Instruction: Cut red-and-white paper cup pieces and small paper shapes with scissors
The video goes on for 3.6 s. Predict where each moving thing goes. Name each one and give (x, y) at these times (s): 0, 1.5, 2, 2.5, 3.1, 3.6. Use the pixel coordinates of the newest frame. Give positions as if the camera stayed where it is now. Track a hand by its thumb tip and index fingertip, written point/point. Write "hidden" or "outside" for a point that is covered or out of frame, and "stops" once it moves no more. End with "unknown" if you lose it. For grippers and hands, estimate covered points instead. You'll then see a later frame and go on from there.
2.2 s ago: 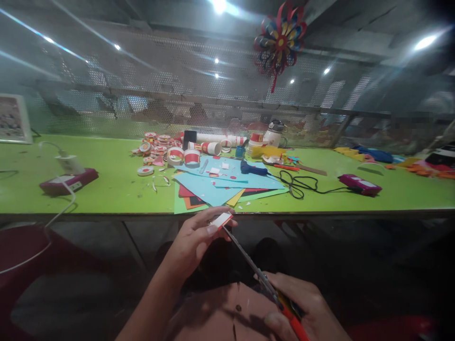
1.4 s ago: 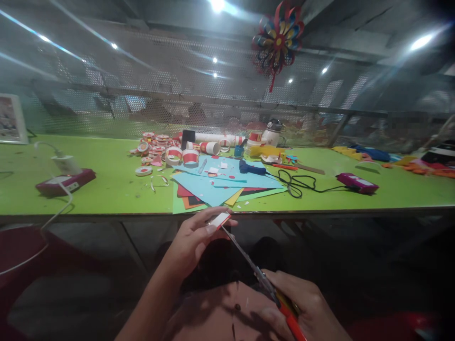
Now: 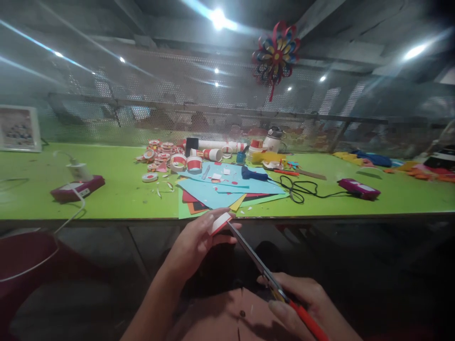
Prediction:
red-and-white paper cup base: (221, 224) (226, 234) stops
left hand: (213, 217)/(230, 211) (234, 244)/(226, 206) (233, 245)/(238, 221) (229, 242)/(236, 222) stops

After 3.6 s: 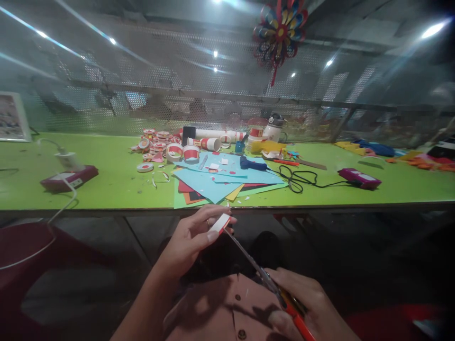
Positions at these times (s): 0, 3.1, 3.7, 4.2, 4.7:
right hand: (268, 314)/(262, 294) (275, 309)/(260, 296) (279, 306)/(257, 296) unknown

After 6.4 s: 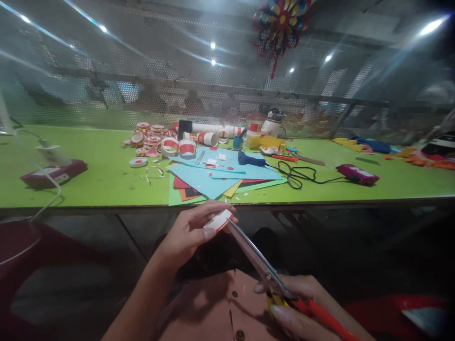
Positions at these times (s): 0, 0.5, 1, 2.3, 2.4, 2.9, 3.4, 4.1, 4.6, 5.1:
red-and-white paper cup base: (219, 222) (219, 221) (219, 221) (221, 224) (222, 224) (227, 219) (231, 215) stops
large scissors with red and yellow handles: (271, 279) (272, 278) (272, 278) (275, 285) (276, 282) (274, 278) (278, 278) stops
left hand: (217, 233)/(231, 209) (217, 232)/(231, 208) (219, 231)/(231, 208) (220, 235)/(232, 213) (221, 234)/(230, 209) (234, 232)/(234, 203) (239, 231)/(235, 202) stops

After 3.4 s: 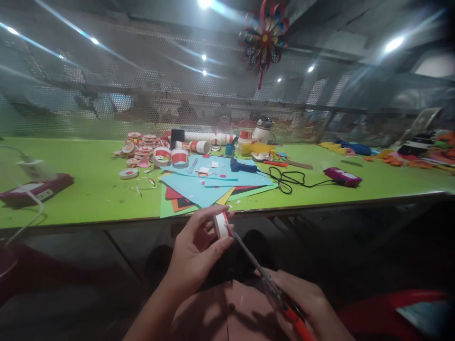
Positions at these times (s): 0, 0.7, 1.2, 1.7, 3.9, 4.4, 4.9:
large scissors with red and yellow handles: (272, 286) (272, 285) (274, 286) (273, 287) hidden hidden (293, 292)
left hand: (230, 241)/(226, 212) (232, 238)/(227, 210) (232, 241)/(227, 212) (232, 240)/(227, 211) (219, 211)/(235, 229) (219, 213)/(237, 230) (220, 215)/(240, 235)
right hand: (264, 303)/(251, 285) (266, 307)/(256, 289) (270, 306)/(258, 291) (274, 314)/(256, 281) unknown

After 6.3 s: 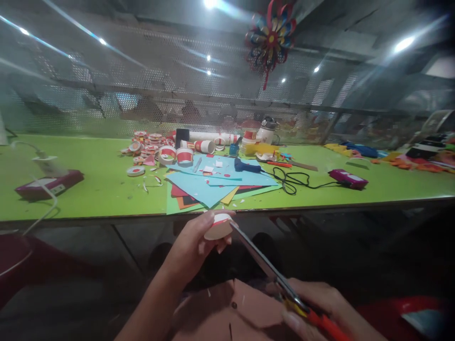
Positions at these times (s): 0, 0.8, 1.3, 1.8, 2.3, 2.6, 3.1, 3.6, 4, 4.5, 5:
red-and-white paper cup base: (218, 226) (227, 227) (228, 227) (221, 223) (222, 225) (220, 222) (226, 227) stops
large scissors with red and yellow handles: (286, 289) (283, 294) (281, 295) (278, 287) (276, 281) (280, 278) (290, 275) (292, 276) (294, 277) (295, 277) (299, 278)
left hand: (214, 215)/(234, 215) (226, 230)/(234, 214) (224, 231)/(233, 214) (221, 230)/(225, 208) (229, 239)/(227, 209) (228, 236)/(225, 205) (232, 240)/(231, 208) (236, 242)/(229, 206) (236, 239)/(227, 204) (238, 239)/(227, 204) (240, 242)/(230, 205)
right hand: (282, 312)/(262, 286) (280, 313)/(264, 296) (274, 314)/(256, 295) (272, 308)/(261, 305) (282, 303)/(263, 275) (291, 299)/(271, 265) (307, 300)/(279, 261) (309, 302)/(282, 261) (313, 306)/(284, 263) (310, 305)/(286, 263) (312, 306)/(288, 265)

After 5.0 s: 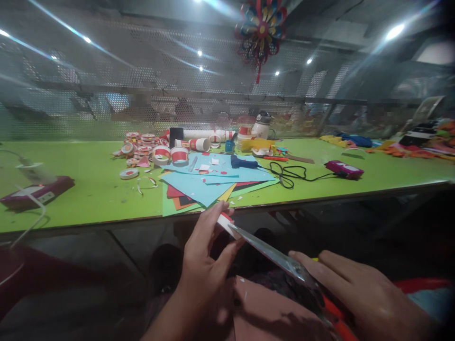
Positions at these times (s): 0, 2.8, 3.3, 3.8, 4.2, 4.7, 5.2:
red-and-white paper cup base: (227, 224) (225, 236) (224, 237) (226, 237) (228, 236) (227, 231) (228, 226)
large scissors with red and yellow handles: (300, 273) (310, 291) (310, 290) (310, 289) (308, 287) (296, 289) (287, 279)
left hand: (238, 241)/(227, 204) (224, 251)/(236, 219) (224, 251)/(236, 221) (225, 251)/(237, 220) (227, 251)/(237, 219) (230, 248)/(235, 215) (234, 244)/(232, 207)
right hand: (314, 300)/(288, 260) (320, 315)/(300, 298) unknown

